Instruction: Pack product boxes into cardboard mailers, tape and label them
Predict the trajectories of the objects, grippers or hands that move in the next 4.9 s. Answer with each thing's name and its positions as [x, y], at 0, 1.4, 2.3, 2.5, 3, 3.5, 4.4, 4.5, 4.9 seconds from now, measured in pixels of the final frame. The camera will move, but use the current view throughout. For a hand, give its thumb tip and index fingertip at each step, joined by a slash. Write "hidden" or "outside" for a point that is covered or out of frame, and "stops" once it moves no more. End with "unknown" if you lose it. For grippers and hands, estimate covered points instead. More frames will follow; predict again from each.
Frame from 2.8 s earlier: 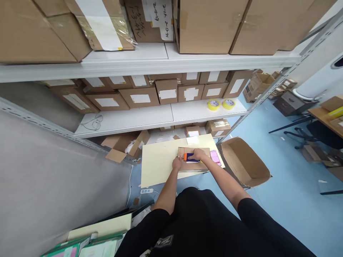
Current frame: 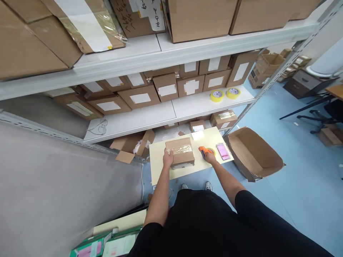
small brown cardboard box: [180, 152] [180, 147] [179, 143] stops
white adhesive label: [198, 135] [198, 135] [198, 135] [198, 135] [202, 137] [203, 136] [214, 130] [215, 131] [220, 128]
left hand: [171, 149]/[168, 148] [170, 150]/[168, 146] [196, 136]/[191, 133] [197, 138]/[194, 134] [199, 140]/[195, 136] [200, 138]/[197, 135] [210, 131]/[207, 133] [211, 131]/[207, 133] [211, 131]/[208, 130]

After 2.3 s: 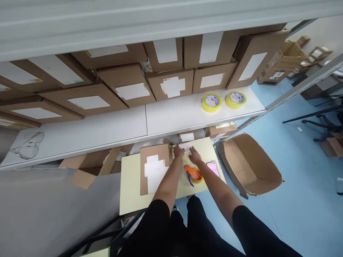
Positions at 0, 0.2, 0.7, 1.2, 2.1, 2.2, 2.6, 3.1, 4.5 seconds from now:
white adhesive label: [185, 147] [185, 147] [190, 153] [191, 154] [203, 154] [204, 155] [210, 152] [181, 175] [167, 191]
left hand: [183, 150]/[178, 145] [185, 152]/[181, 147] [186, 156]/[182, 150] [187, 156]/[184, 151] [198, 157]/[195, 156] [199, 156]/[195, 155] [200, 154]/[197, 150] [181, 186]/[177, 184] [168, 196]/[170, 188]
right hand: [190, 156]/[190, 148] [192, 159]/[191, 150] [198, 165]/[195, 155] [196, 158]/[198, 151] [211, 156]/[210, 154] [211, 155]/[210, 154] [217, 155]/[216, 153] [180, 176]/[183, 169] [169, 195]/[168, 194]

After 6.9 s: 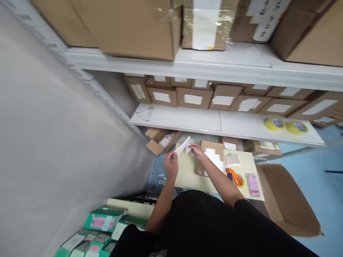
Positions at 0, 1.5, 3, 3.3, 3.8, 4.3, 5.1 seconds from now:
small brown cardboard box: [211, 158] [211, 158] [211, 158] [211, 158] [200, 155] [193, 156] [244, 165]
white adhesive label: [181, 148] [207, 166] [208, 166] [209, 166] [193, 163] hidden hidden
label backing paper: [189, 146] [232, 155] stops
left hand: [175, 152]/[175, 152] [204, 166]/[199, 168] [203, 165]/[205, 163] [207, 167]/[206, 158] [188, 161]/[184, 155] [191, 171]/[182, 158] [230, 178]/[226, 158]
right hand: [187, 146]/[188, 145] [209, 168]/[209, 171] [207, 174]/[206, 167] [211, 180]/[211, 171] [211, 168]/[212, 166] [201, 168]/[201, 161] [247, 188]/[251, 178]

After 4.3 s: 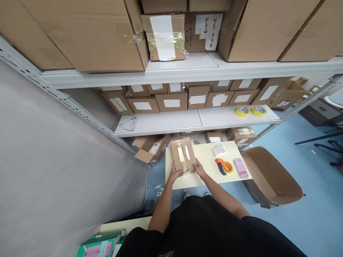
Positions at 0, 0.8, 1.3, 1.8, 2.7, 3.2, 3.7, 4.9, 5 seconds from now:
small brown cardboard box: [183, 155] [220, 150] [280, 166] [299, 175] [272, 203] stops
left hand: [184, 168]/[173, 159] [218, 164]/[212, 148] [291, 174]/[285, 156] [330, 177]/[313, 159] [299, 160]/[299, 156] [296, 167]/[298, 162] [283, 185]/[283, 181] [265, 199]/[268, 197] [272, 194]/[275, 189]
right hand: [192, 163]/[192, 157] [233, 167]/[235, 159] [311, 187]/[314, 183] outside [340, 184]/outside [337, 191]/[341, 189] [300, 198]/[300, 194] [274, 212]/[273, 207] [280, 206]/[279, 200]

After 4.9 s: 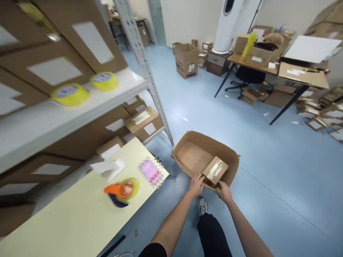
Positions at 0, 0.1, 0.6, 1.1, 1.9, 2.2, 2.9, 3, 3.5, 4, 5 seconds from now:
orange and blue tape dispenser: [122, 192] [122, 192] [122, 192] [122, 192] [124, 196] [98, 202] outside hidden hidden hidden hidden
left hand: [202, 185]/[205, 177] [199, 181]/[200, 171] [49, 219]/[32, 196] outside outside/[67, 254] outside/[37, 247] unknown
right hand: [218, 187]/[216, 181] [215, 183]/[213, 175] [119, 169]/[119, 148] [80, 208]/[84, 189] [123, 207]/[125, 194] [103, 209]/[104, 196] outside outside outside unknown

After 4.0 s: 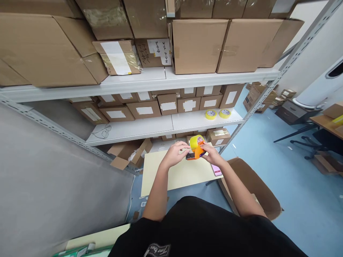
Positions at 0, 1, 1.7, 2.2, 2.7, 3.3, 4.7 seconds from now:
orange and blue tape dispenser: [196, 148] [196, 148] [197, 152] [196, 153] [195, 157] [193, 150] [193, 118]
left hand: [189, 150]/[192, 150] [192, 154]/[193, 154] [191, 155]/[194, 156] [185, 149]/[186, 153] [185, 153]/[185, 156] [175, 147]/[176, 147] [175, 135]/[173, 132]
right hand: [199, 155]/[197, 150] [198, 154]/[196, 151] [198, 161]/[197, 152] [197, 162]/[195, 150] [194, 161]/[194, 155] [192, 154]/[193, 147] [192, 120]/[192, 116]

